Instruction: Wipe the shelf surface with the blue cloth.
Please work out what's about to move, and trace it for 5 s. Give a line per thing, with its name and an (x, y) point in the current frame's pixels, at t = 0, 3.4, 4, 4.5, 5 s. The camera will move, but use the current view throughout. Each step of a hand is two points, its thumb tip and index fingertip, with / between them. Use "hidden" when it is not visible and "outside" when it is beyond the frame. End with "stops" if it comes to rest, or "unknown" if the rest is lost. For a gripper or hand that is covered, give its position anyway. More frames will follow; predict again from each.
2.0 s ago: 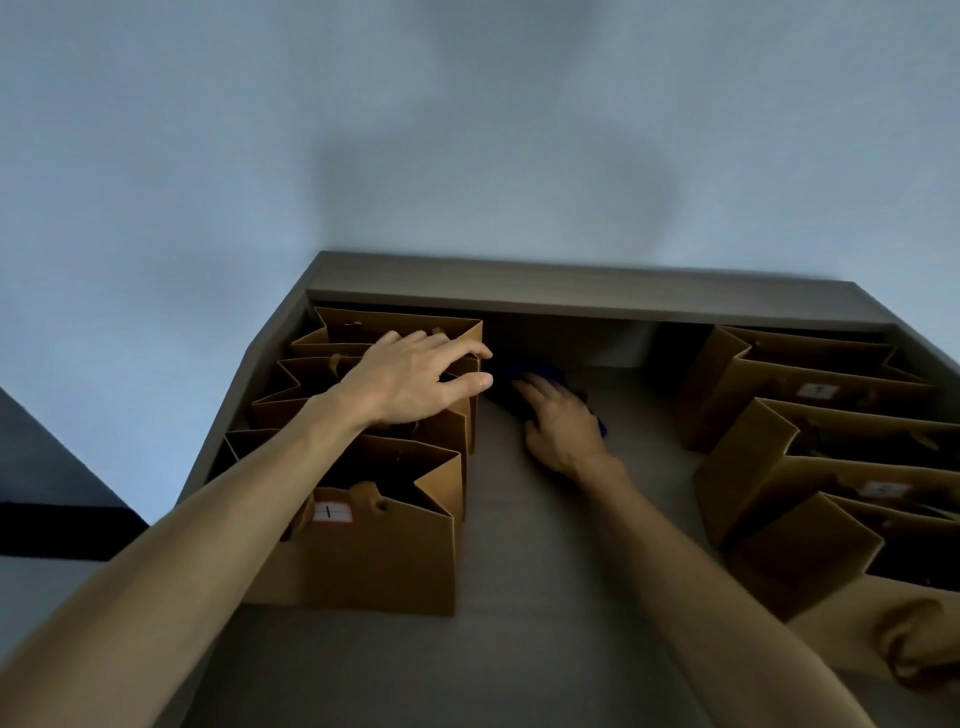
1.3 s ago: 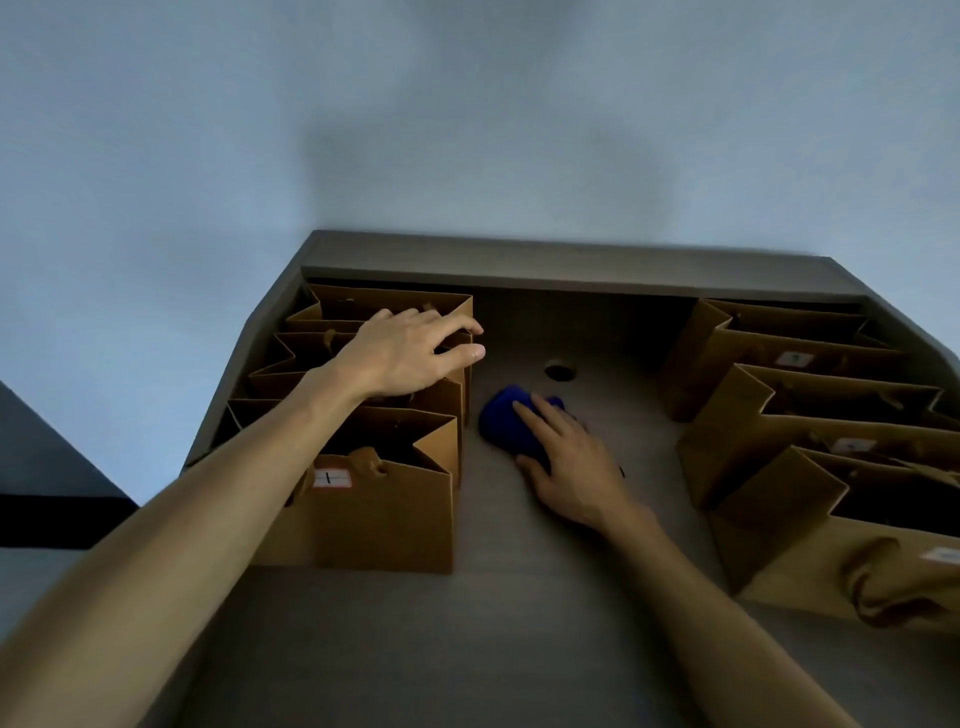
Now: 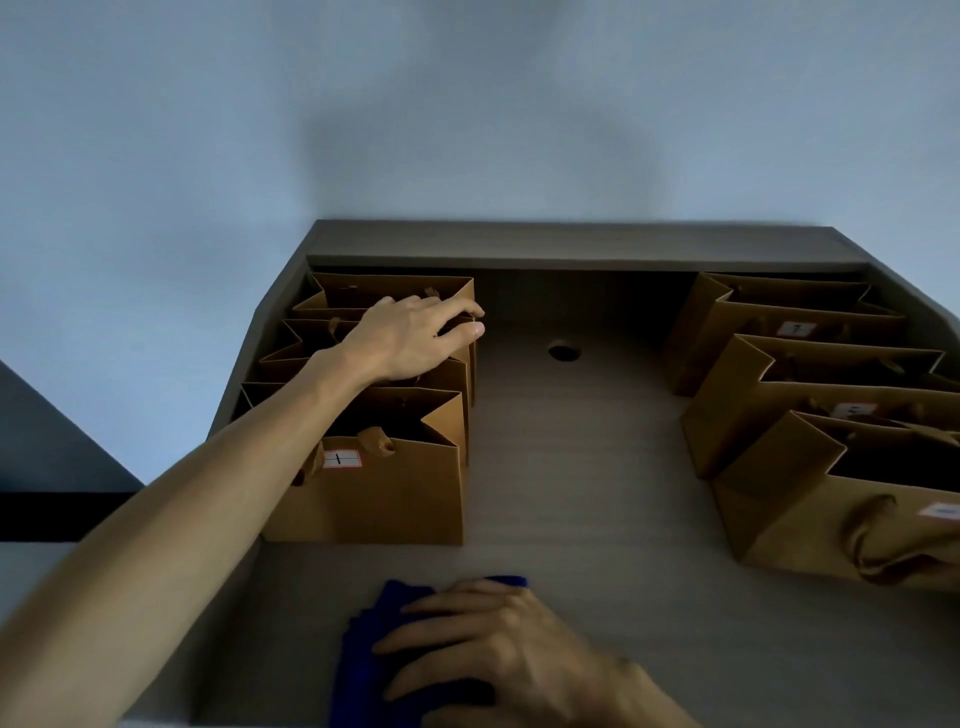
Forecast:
blue cloth: (402, 660) hidden hidden (458, 638) (465, 643)
brown paper bag labeled 1: (367, 474) (367, 474) (367, 474) (352, 471) (542, 474)
brown paper bag labeled 2: (382, 375) (563, 406) (632, 362) stops
left hand: (476, 320)/(480, 306) (568, 331)/(583, 328) (539, 314)/(554, 307) (387, 390)/(400, 392) (566, 377)/(585, 375)

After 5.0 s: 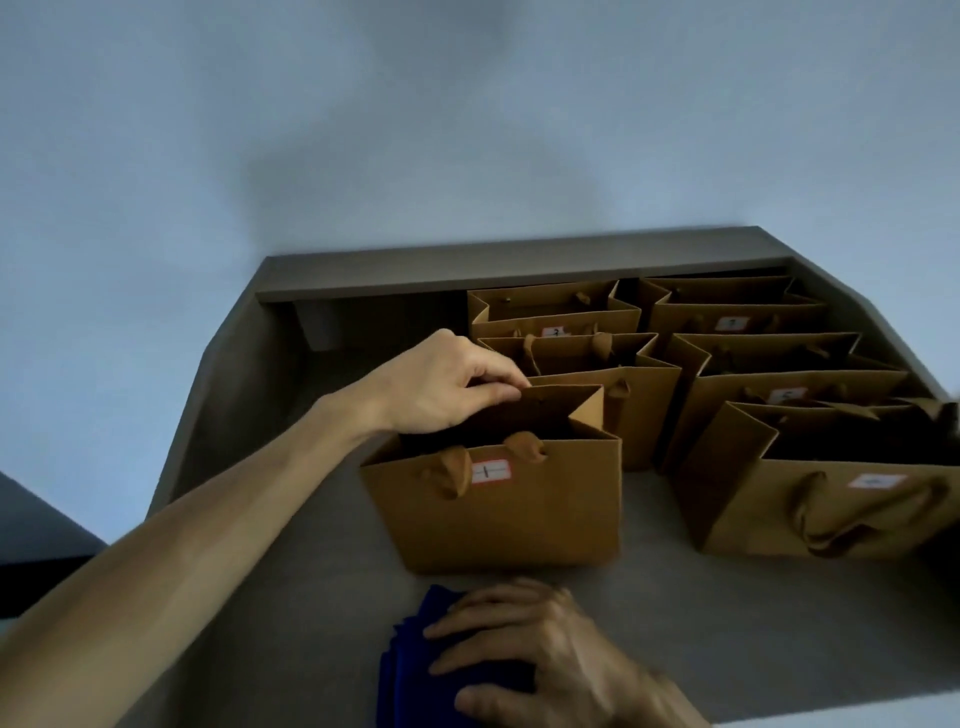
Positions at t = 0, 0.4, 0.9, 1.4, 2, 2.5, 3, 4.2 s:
blue cloth: (435, 668) (436, 662) (336, 610) (377, 595) (383, 482) (370, 591) (390, 492) (380, 562)
brown paper bag labeled 1: (502, 488) (602, 478) (610, 476) stops
left hand: (513, 391)/(532, 387) (619, 386)/(633, 378) (425, 337)/(444, 326) (388, 544)/(400, 533) (446, 489)/(426, 443) (434, 631)/(419, 568) (446, 497)/(429, 459) (441, 580)/(432, 544)
right hand: (466, 668)/(435, 648) (522, 628)/(499, 611) (328, 644)/(306, 590) (481, 626)/(460, 607) (497, 593)/(498, 592) (488, 630)/(491, 623) (486, 640)/(491, 634) (486, 644)/(490, 639)

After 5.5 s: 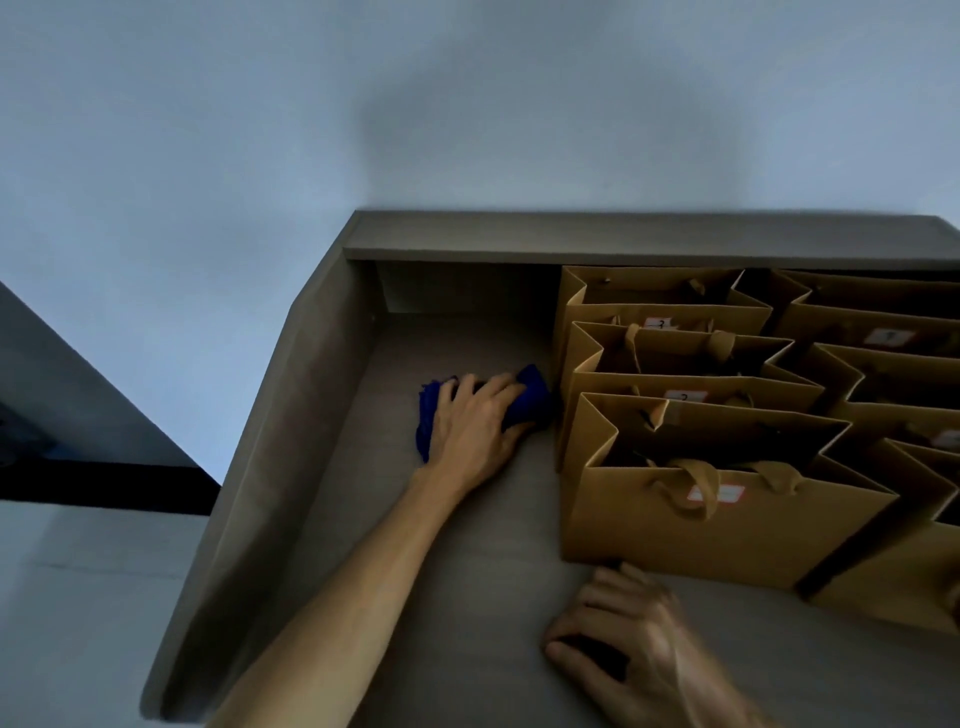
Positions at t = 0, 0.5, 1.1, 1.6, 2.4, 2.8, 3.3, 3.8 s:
blue cloth: (480, 408) (475, 434) (473, 340) (421, 365) (395, 597) (563, 657) (668, 704) (648, 694)
left hand: (531, 422)/(526, 384) (519, 451)/(525, 404) (512, 347)/(509, 318) (447, 375)/(437, 344) (436, 636)/(432, 576) outside/(622, 650) outside/(655, 642) (648, 534)/(663, 508)
right hand: (545, 641)/(547, 639) (548, 626)/(546, 623) (553, 624)/(551, 622) (553, 622)/(551, 618) (590, 611)/(572, 592) (686, 627)/(665, 618) (717, 645)/(693, 631) (739, 693)/(690, 660)

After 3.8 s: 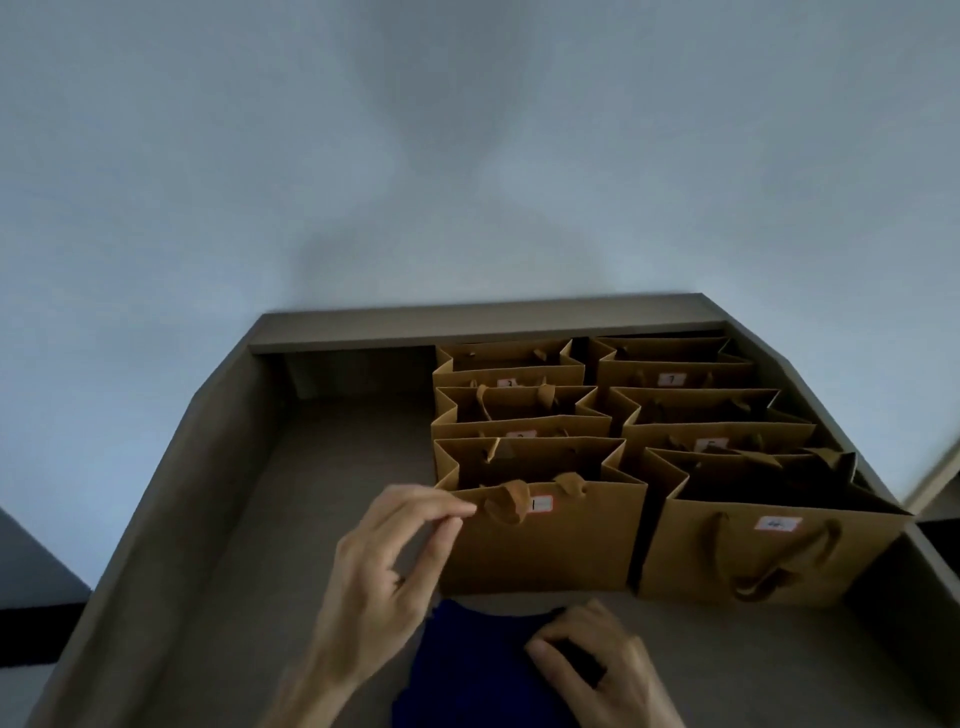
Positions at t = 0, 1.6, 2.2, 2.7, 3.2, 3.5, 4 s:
blue cloth: (483, 672) (462, 681) hidden hidden hidden hidden hidden
brown paper bag labeled 1: (537, 521) (320, 554) (329, 559) stops
brown paper bag labeled 2: (521, 420) (521, 420) (518, 451) (450, 448) (365, 444) (304, 440) (304, 440)
left hand: (454, 525)/(470, 507) (312, 463)/(325, 456) (471, 429)/(481, 425) unknown
right hand: (540, 648)/(524, 643) (487, 663)/(466, 662) unknown

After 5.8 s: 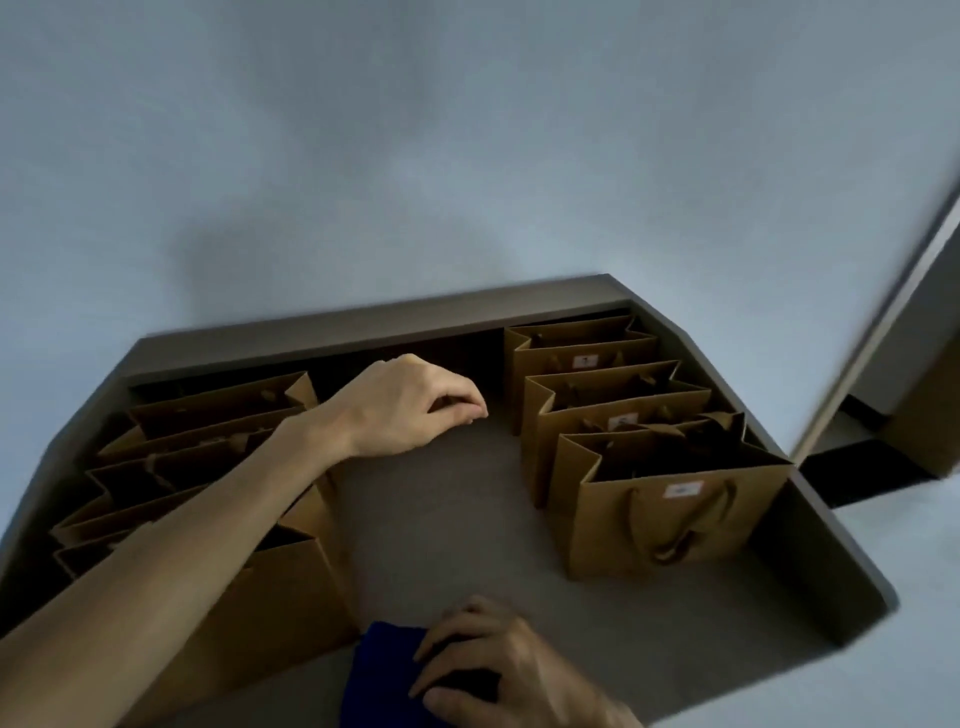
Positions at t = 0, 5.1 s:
brown paper bag with number label: (582, 351) (406, 376)
left hand: (482, 408)/(490, 408) (344, 390)/(351, 386)
right hand: (418, 691)/(404, 686) (438, 680)/(416, 689)

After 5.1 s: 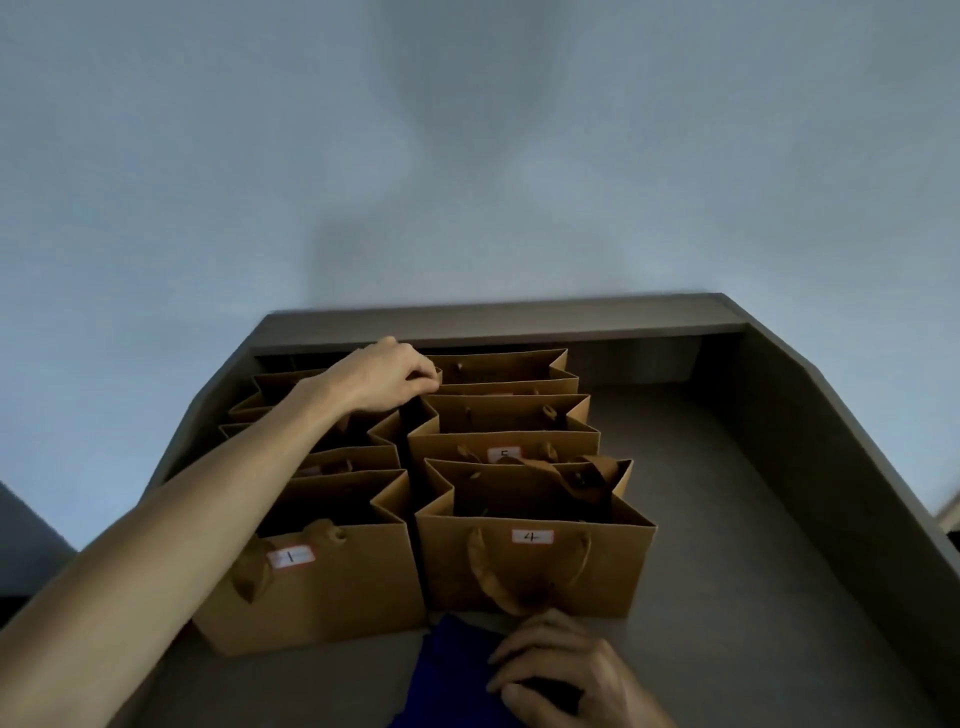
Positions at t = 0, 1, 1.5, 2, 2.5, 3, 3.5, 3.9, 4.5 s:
blue cloth: (465, 683) (456, 699) (456, 699) (456, 699) (456, 699) (479, 714) (494, 722) (482, 727) (518, 381)
brown paper bag labeled 1: (315, 570) (315, 570) (274, 545) (261, 542) stops
brown paper bag labeled 4: (533, 546) (540, 547) (515, 533) (493, 520) (477, 525) stops
brown paper bag labeled 5: (504, 437) (504, 437) (489, 427) (476, 419) stops
brown paper bag with number label: (498, 378) (459, 375) (459, 375) (459, 375) (459, 375) (459, 375) (459, 375) (459, 375) hidden
left hand: (437, 384)/(442, 381) (320, 628)/(339, 624) (288, 583)/(304, 579) (329, 592)/(345, 587) (394, 618)/(410, 609) outside/(480, 713) outside outside/(485, 703) (447, 319)/(469, 335)
right hand: (505, 692)/(481, 694) (645, 424)/(616, 417) unknown

